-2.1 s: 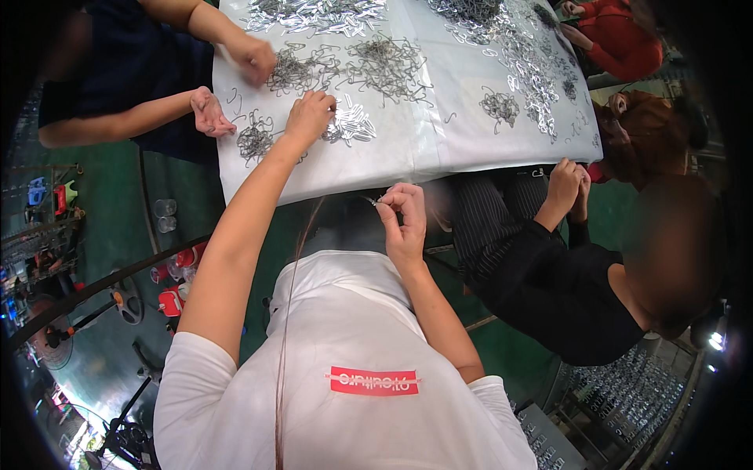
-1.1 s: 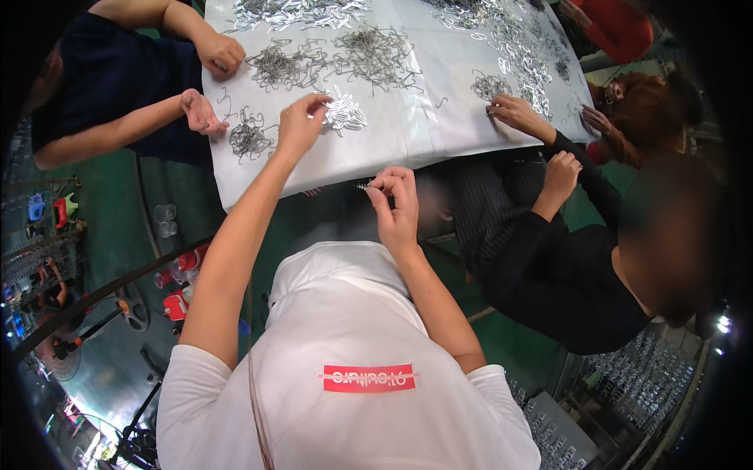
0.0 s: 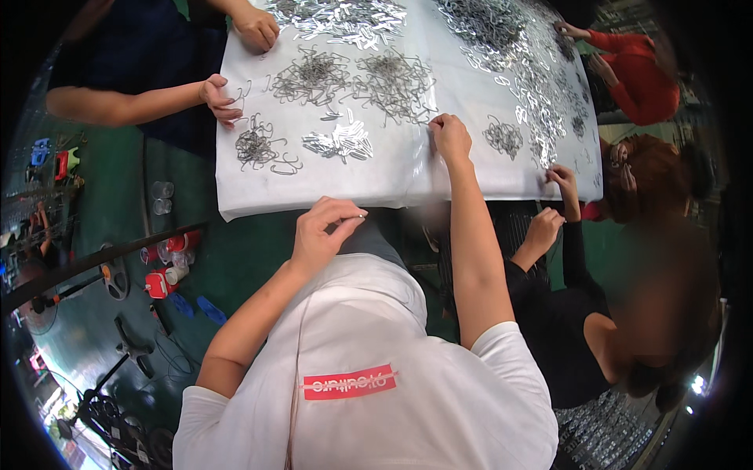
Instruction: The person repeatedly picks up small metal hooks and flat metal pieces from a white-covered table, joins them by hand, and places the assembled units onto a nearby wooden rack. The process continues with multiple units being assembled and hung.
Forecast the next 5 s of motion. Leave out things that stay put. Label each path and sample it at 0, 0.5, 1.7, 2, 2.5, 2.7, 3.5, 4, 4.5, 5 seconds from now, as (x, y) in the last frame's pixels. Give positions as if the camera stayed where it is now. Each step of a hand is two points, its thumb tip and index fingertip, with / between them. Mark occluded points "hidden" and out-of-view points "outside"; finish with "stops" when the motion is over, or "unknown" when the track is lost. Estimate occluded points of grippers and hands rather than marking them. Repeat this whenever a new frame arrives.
chain of metal hooks and flat pieces: (362, 215) (359, 217) (341, 220) (345, 216) (345, 215) (349, 213) (359, 219) (361, 219) (357, 220) (341, 222)
wire hook: (428, 125) (385, 171) hidden hidden hidden hidden hidden hidden hidden hidden
flat silver metal piece: hidden hidden (331, 117) (338, 151) (349, 202) (351, 204) hidden hidden hidden hidden
wire hook: hidden hidden hidden hidden hidden hidden (403, 147) (370, 211) hidden hidden
left hand: (357, 220)/(361, 212) (353, 223)/(357, 215) (330, 121)/(329, 113) (333, 157)/(335, 150) (345, 203)/(347, 198) (345, 209)/(346, 201) (353, 225)/(356, 217) (351, 223)/(357, 211) (335, 167)/(336, 158) (336, 120)/(335, 117)
right hand: (432, 125)/(436, 126) (389, 175)/(395, 169) (347, 224)/(355, 218) (352, 217)/(361, 213) (348, 216)/(359, 212) (357, 215)/(366, 210) (407, 149)/(408, 147) (371, 217)/(369, 214) (362, 224)/(365, 223) (342, 232)/(345, 230)

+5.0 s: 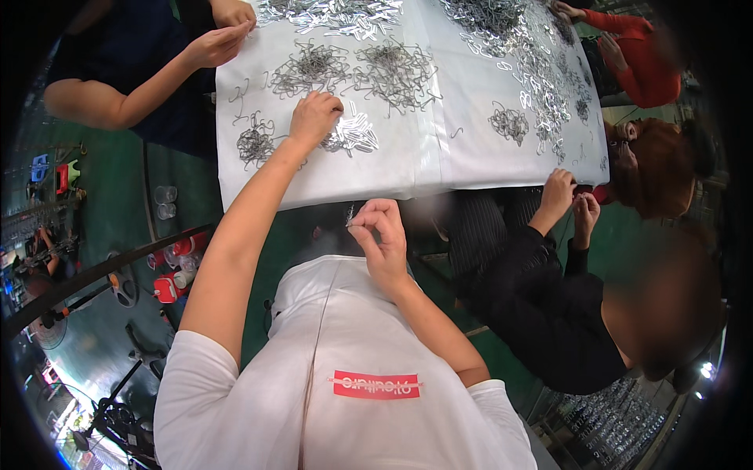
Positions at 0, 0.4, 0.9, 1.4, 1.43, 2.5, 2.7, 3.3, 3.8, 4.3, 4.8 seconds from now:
chain of metal hooks and flat pieces: (351, 217) (349, 221) (361, 213) (368, 209) (367, 209) (370, 215) (369, 219) (364, 221) (371, 221) (364, 224) (364, 217)
flat silver metal piece: hidden (337, 111) (369, 186) (368, 208) (368, 208) hidden hidden hidden hidden hidden hidden
wire hook: hidden hidden hidden hidden hidden (420, 132) (419, 131) (397, 167) (375, 215) hidden hidden
left hand: (338, 113)/(337, 110) (334, 111)/(332, 106) (364, 187)/(365, 180) (361, 212)/(362, 205) (361, 212)/(362, 206) (366, 224)/(367, 216) (365, 226)/(366, 219) (358, 227)/(360, 219) (360, 228)/(365, 215) (340, 130)/(332, 127) (353, 144)/(353, 137)
right hand: (352, 228)/(355, 225) (352, 225)/(356, 222) (367, 213)/(371, 210) (388, 201)/(392, 195) (397, 191)/(400, 186) (432, 124)/(434, 122) (430, 131)/(433, 129) (398, 172)/(397, 170) (376, 221)/(378, 218) (372, 231)/(378, 228) (370, 222)/(374, 219)

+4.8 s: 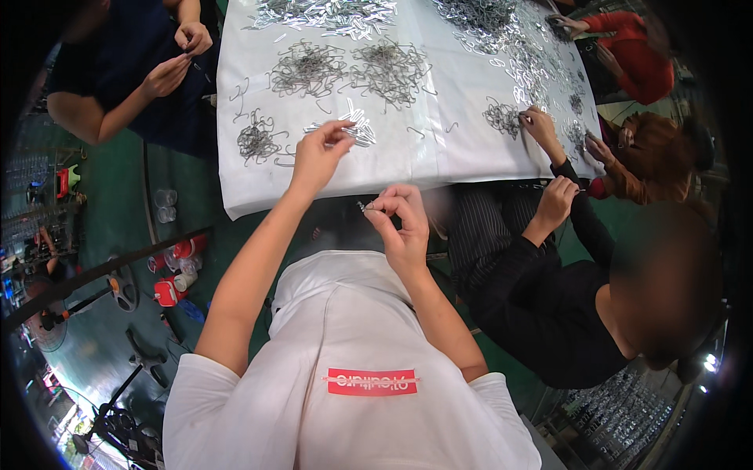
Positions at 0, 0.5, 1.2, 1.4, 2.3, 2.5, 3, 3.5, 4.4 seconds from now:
chain of metal hooks and flat pieces: (362, 207) (352, 203) (354, 209) (356, 215) (373, 216) (375, 217) (390, 211) (395, 232) (303, 414)
flat silver metal piece: (351, 130) (358, 174) hidden hidden hidden hidden hidden hidden hidden
wire hook: hidden hidden hidden hidden (388, 102) (394, 100) (392, 107) (424, 188) (318, 426)
left hand: (350, 139)/(350, 131) (353, 179)/(353, 173) (347, 217)/(349, 207) (349, 222)/(352, 210) (365, 226)/(369, 216) (369, 226)/(372, 217) (381, 220)/(385, 210) (383, 234)/(392, 227) (294, 402)/(309, 414)
right hand: (368, 212)/(372, 208) (357, 207)/(362, 202) (391, 144)/(394, 141) (392, 110)/(394, 109) (389, 102)/(394, 100) (392, 94)/(394, 96) (401, 110)/(397, 101) (433, 187)/(431, 182) (315, 425)/(316, 422)

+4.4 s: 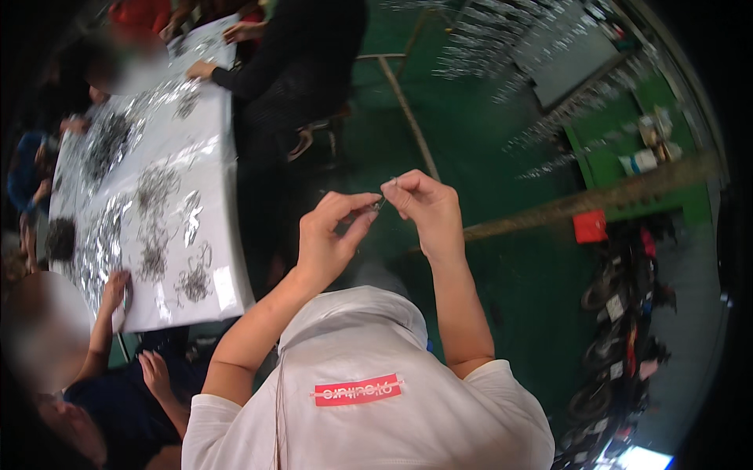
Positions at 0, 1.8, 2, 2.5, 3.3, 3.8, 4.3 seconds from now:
chain of metal hooks and flat pieces: (378, 204) (663, 125) (664, 121) (661, 118) hidden hidden hidden
left hand: (369, 217)/(374, 196) (540, 254)/(544, 246) (539, 247)/(542, 239) (538, 237)/(538, 230) (451, 230)/(451, 224) (436, 225)/(434, 218) (440, 224)/(438, 219)
right hand: (386, 188)/(386, 189) (684, 114)/(686, 125) (686, 96)/(687, 108) (682, 80)/(680, 85) (576, 177)/(573, 177) (490, 179)/(494, 176) (501, 188)/(502, 188)

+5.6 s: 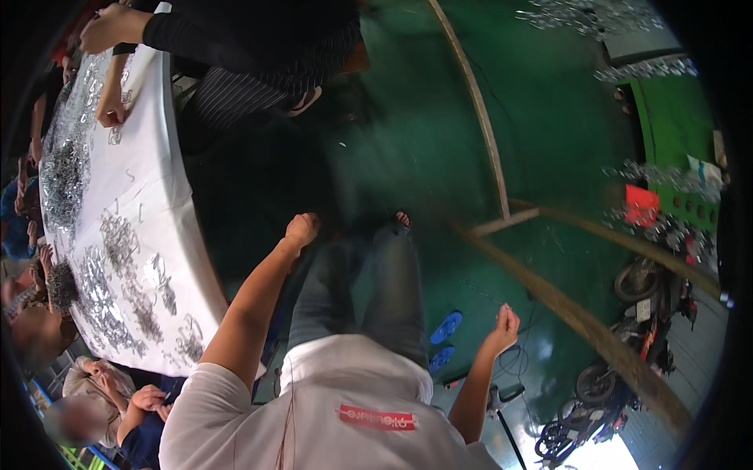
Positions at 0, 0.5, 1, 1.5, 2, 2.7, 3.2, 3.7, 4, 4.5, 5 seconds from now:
short chain of hooks and flat pieces: (500, 301) (444, 188) (431, 143) (409, 141) (343, 183) (98, 306) (49, 355) (88, 354) (161, 309) (181, 282) (177, 277)
flat silver metal piece: (342, 145) (342, 145) (344, 142) (337, 148) (315, 170) (56, 388) hidden hidden hidden hidden hidden
wire hook: hidden hidden hidden hidden hidden hidden (87, 276) (170, 197) (165, 220) (178, 259) hidden
left hand: (317, 223)/(317, 221) (333, 159)/(333, 155) (339, 150)/(338, 146) (350, 159)/(347, 160) (331, 172)/(333, 169) (91, 314)/(89, 300) (56, 360)/(51, 357) (95, 360)/(85, 357) (172, 314)/(154, 313) (195, 289)/(177, 284) (183, 279)/(164, 281)
right hand: (504, 308)/(504, 306) (459, 202)/(460, 199) (446, 152)/(448, 148) (418, 152)/(420, 146) (356, 187)/(357, 180) (105, 308)/(103, 298) (69, 280)/(65, 274) (167, 197)/(166, 192) (165, 220)/(166, 216) (173, 271)/(169, 270) (183, 267)/(170, 265)

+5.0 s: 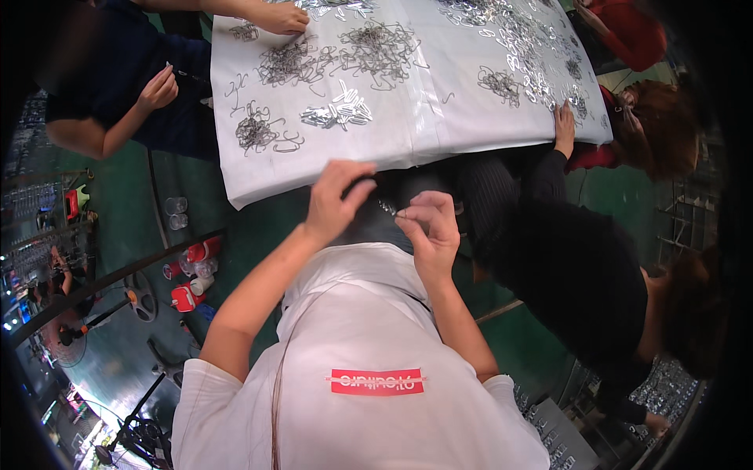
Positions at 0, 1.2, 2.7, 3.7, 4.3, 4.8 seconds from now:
short chain of hooks and flat pieces: (387, 209) (381, 182) (371, 187) (380, 184) (387, 181) (382, 177)
flat silver metal piece: hidden (384, 159) (371, 184) hidden hidden hidden
flat silver metal piece: hidden hidden hidden hidden (369, 130) (382, 165)
left hand: (368, 183)/(370, 166) (381, 162)/(381, 156) (364, 193)/(366, 186) (337, 99)/(335, 97) (366, 133)/(367, 130) (376, 173)/(378, 165)
right hand: (396, 219)/(402, 213) (384, 189)/(389, 184) (394, 168)/(406, 151) (397, 197)/(408, 193) (391, 186)/(399, 181) (386, 183)/(394, 175)

